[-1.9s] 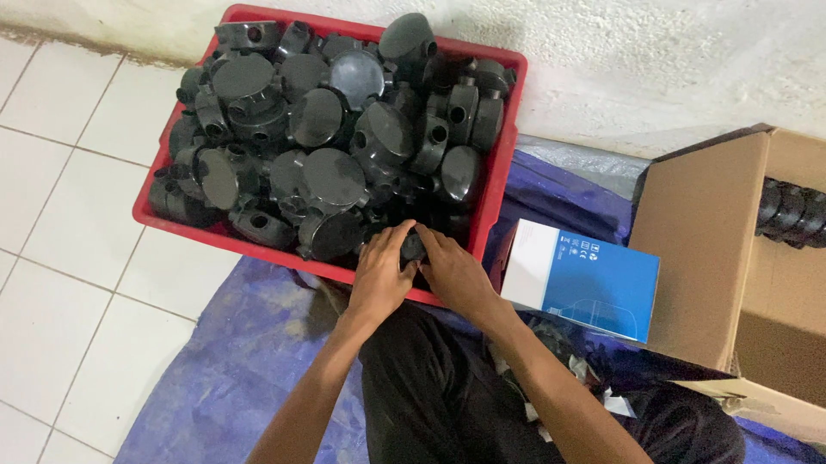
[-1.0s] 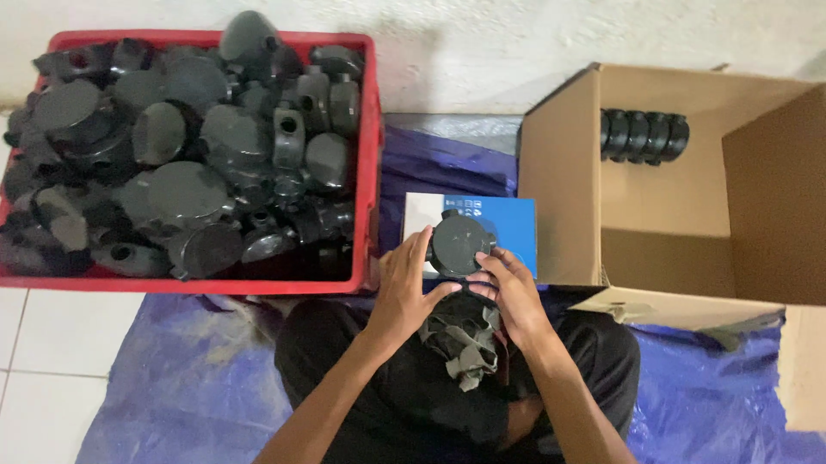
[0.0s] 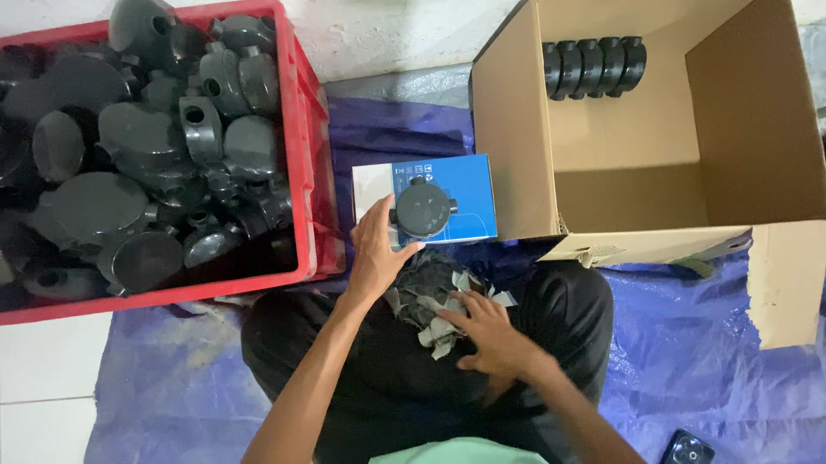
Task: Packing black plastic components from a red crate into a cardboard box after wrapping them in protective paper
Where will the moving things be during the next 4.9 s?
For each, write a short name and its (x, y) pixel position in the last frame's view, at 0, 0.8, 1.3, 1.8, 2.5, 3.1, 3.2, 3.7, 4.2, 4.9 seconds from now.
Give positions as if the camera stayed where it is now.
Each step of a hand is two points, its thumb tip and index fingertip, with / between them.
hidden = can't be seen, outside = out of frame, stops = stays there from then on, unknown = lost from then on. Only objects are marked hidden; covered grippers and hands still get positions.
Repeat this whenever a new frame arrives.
crumpled grey-white rag: (441, 304) (470, 277) (469, 290) (456, 280) (466, 318) (460, 285) (451, 276) (453, 271) (451, 268) (467, 265)
left hand: (422, 245)/(392, 196) (459, 277)/(455, 255) (441, 277)/(448, 262) (437, 289)/(443, 269) (453, 273)/(461, 246) (418, 247)/(414, 228) (417, 243)/(407, 210) (424, 239)/(406, 196) stops
right hand: (460, 364)/(439, 310) (467, 237)/(474, 249) (471, 256)/(465, 267) (454, 264)/(477, 246) (472, 264)/(472, 246) (460, 253)/(461, 230) (452, 238)/(450, 219) (448, 240)/(432, 219) (449, 234)/(433, 213) (472, 238)/(463, 211)

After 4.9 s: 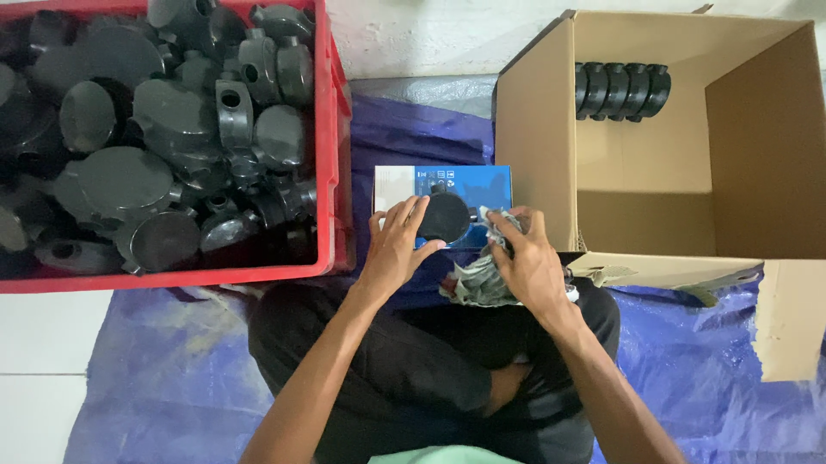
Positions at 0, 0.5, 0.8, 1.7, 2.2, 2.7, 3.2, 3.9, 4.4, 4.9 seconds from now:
crumpled grey-white rag: (488, 273) (466, 276) (479, 272) (468, 293) (469, 287) (463, 273) (464, 264) (465, 271) (459, 285) (473, 271)
right hand: (495, 247)/(490, 220) (457, 253)/(451, 221) (479, 244)/(472, 216) (463, 257)/(444, 238) (464, 255)/(445, 235) (466, 246)/(458, 221) (478, 231)/(479, 205) (480, 245)/(473, 209) (472, 263)/(469, 233) (480, 223)/(472, 211)

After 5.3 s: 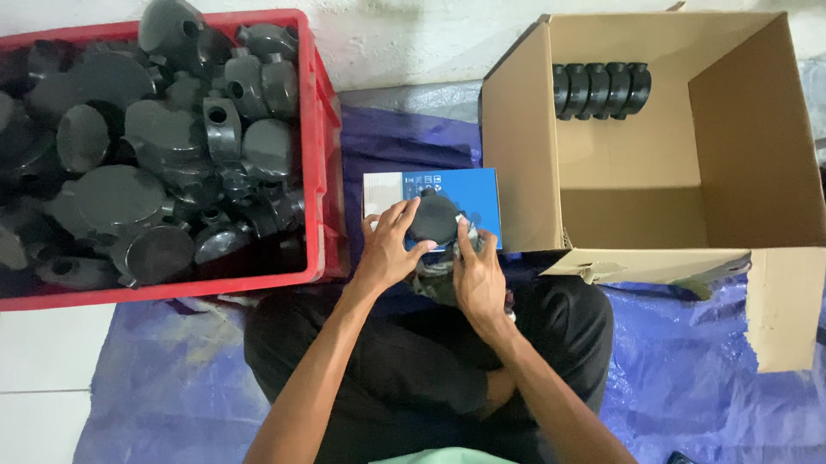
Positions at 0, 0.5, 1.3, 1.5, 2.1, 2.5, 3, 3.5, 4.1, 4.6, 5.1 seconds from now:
crumpled grey-white rag: (444, 276) (454, 273) (468, 293) (462, 264) (476, 249) (464, 264) (477, 284) (458, 281) (464, 283) (453, 290) (464, 276)
left hand: (433, 246)/(419, 199) (431, 248)/(417, 200) (432, 252)/(418, 199) (434, 252)/(418, 201) (429, 250)/(415, 202) (431, 248)/(417, 202) (430, 253)/(418, 201) (428, 251)/(419, 200) (431, 252)/(419, 202) (432, 249)/(420, 200) (432, 265)/(433, 186)
right hand: (458, 258)/(462, 224) (464, 240)/(472, 209) (456, 262)/(442, 242) (452, 233)/(440, 218) (437, 231)/(424, 228) (448, 232)/(432, 226) (469, 247)/(451, 238) (446, 267)/(428, 252) (468, 269)/(446, 245) (451, 271)/(431, 254) (467, 245)/(470, 218)

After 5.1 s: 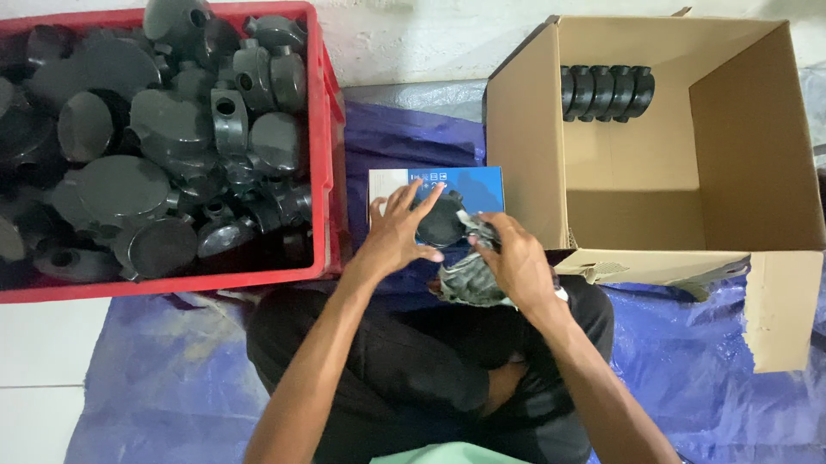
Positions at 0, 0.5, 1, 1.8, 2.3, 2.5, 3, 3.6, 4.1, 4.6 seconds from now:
crumpled grey-white rag: (471, 275) (460, 256) (452, 268) (498, 264) (496, 254) (481, 273) (472, 279) (454, 278) (462, 268) (471, 270)
left hand: (438, 263)/(441, 185) (443, 244)/(435, 199) (443, 244)/(434, 194) (437, 244)/(436, 201) (430, 247)/(428, 183) (435, 247)/(429, 185) (435, 245)/(435, 190) (437, 244)/(442, 207) stops
right hand: (475, 245)/(478, 217) (469, 265)/(456, 226) (460, 258)/(471, 221) (468, 246)/(447, 235) (449, 236)/(436, 231) (472, 238)/(452, 229) (466, 266)/(451, 242) (469, 258)/(469, 228) (474, 233)/(466, 208) (477, 222)/(466, 209)

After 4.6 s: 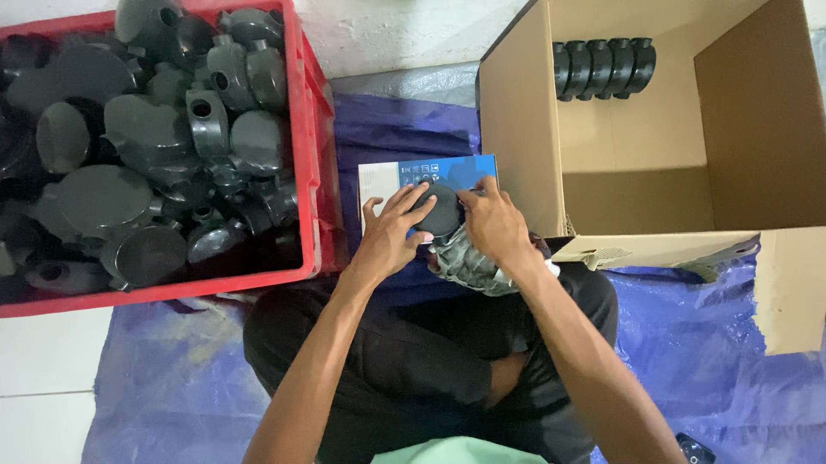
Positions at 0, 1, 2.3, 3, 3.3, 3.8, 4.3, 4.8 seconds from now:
crumpled grey-white rag: (467, 263) (443, 270) (453, 257) (459, 285) (458, 273) (453, 291) (450, 275) (458, 259)
left hand: (430, 240)/(436, 203) (431, 237)/(436, 200) (433, 236)/(437, 200) (449, 237)/(446, 208) (437, 235)/(447, 207) (432, 234)/(447, 209) stops
right hand: (471, 213)/(460, 200) (464, 242)/(463, 212) (464, 234)/(458, 202) (464, 253)/(462, 229) (463, 242)/(459, 218) (463, 243)/(458, 227) (465, 233)/(464, 219) (469, 230)/(460, 202)

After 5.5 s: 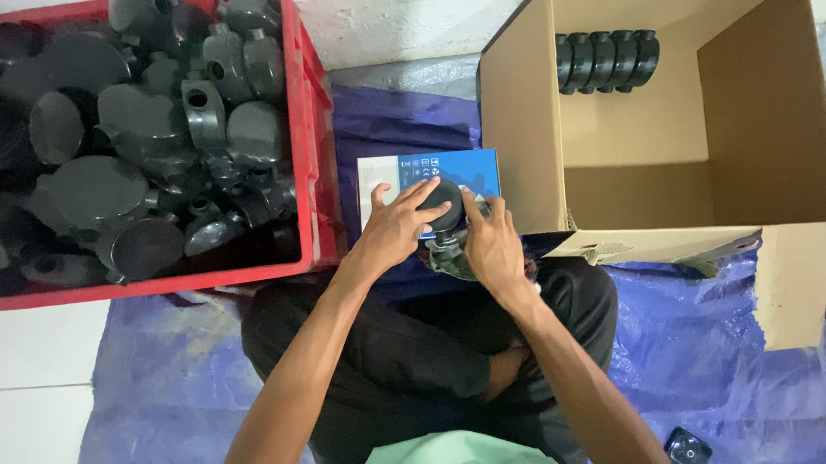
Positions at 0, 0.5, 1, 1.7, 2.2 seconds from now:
crumpled grey-white rag: (456, 254) (450, 273) (439, 284) stops
right hand: (473, 228)/(466, 195) (471, 232)/(465, 212) (464, 238)/(463, 214) (459, 244)/(458, 219) (457, 252)/(453, 224)

